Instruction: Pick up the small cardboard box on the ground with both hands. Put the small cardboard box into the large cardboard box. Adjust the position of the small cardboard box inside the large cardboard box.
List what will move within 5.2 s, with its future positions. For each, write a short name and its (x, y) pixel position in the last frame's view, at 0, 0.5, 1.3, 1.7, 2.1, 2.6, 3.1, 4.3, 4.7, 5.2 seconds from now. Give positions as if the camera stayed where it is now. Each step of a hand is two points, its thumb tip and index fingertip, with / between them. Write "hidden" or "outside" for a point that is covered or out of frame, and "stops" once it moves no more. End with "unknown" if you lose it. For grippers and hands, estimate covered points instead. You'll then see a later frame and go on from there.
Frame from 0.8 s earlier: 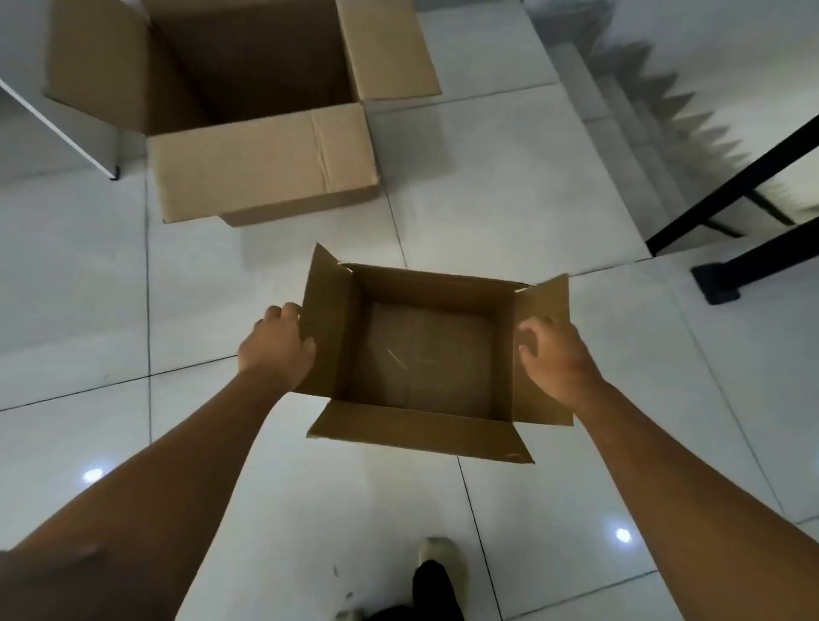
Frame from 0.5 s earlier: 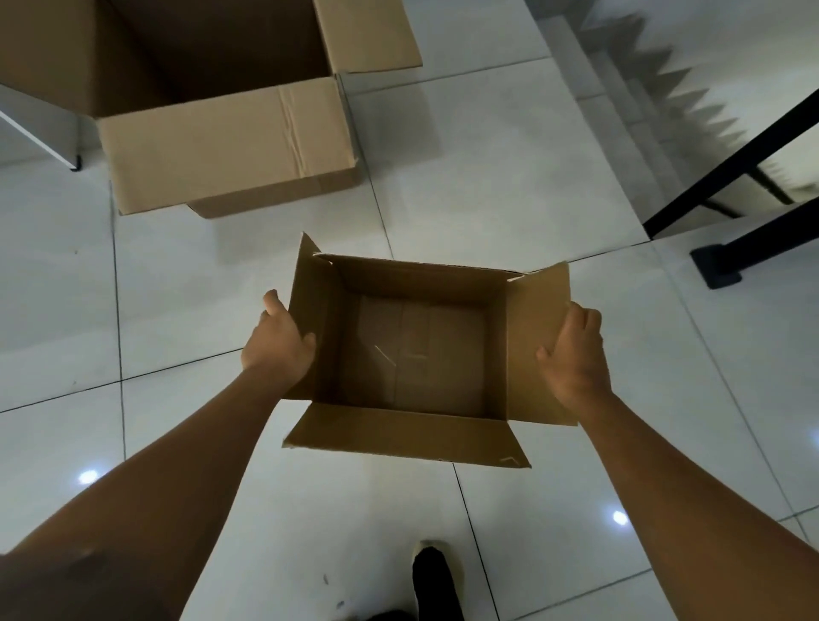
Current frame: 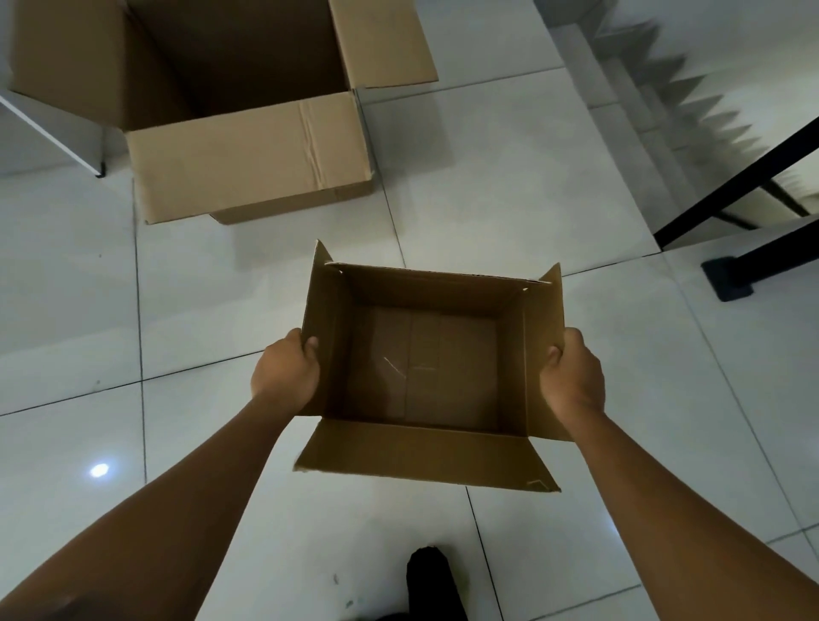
small cardboard box: (429, 362) (424, 248) outside outside outside (230, 67) (226, 59) outside outside outside
large cardboard box: (237, 90) (237, 90) (237, 90) (237, 90) (237, 90) (237, 90) (260, 99) (176, 35) (166, 19) (129, 3)
left hand: (308, 333)/(301, 341) (177, 163)/(189, 217) outside outside outside/(69, 17) (120, 90)/(130, 85) (141, 115)/(125, 113) (80, 45)/(45, 37) (75, 42)/(13, 11) (28, 21)/outside
right hand: (555, 349)/(559, 339) (664, 180)/(660, 179) outside outside outside (319, 52)/(323, 38) (335, 86)/(349, 62) (241, 5)/outside outside outside

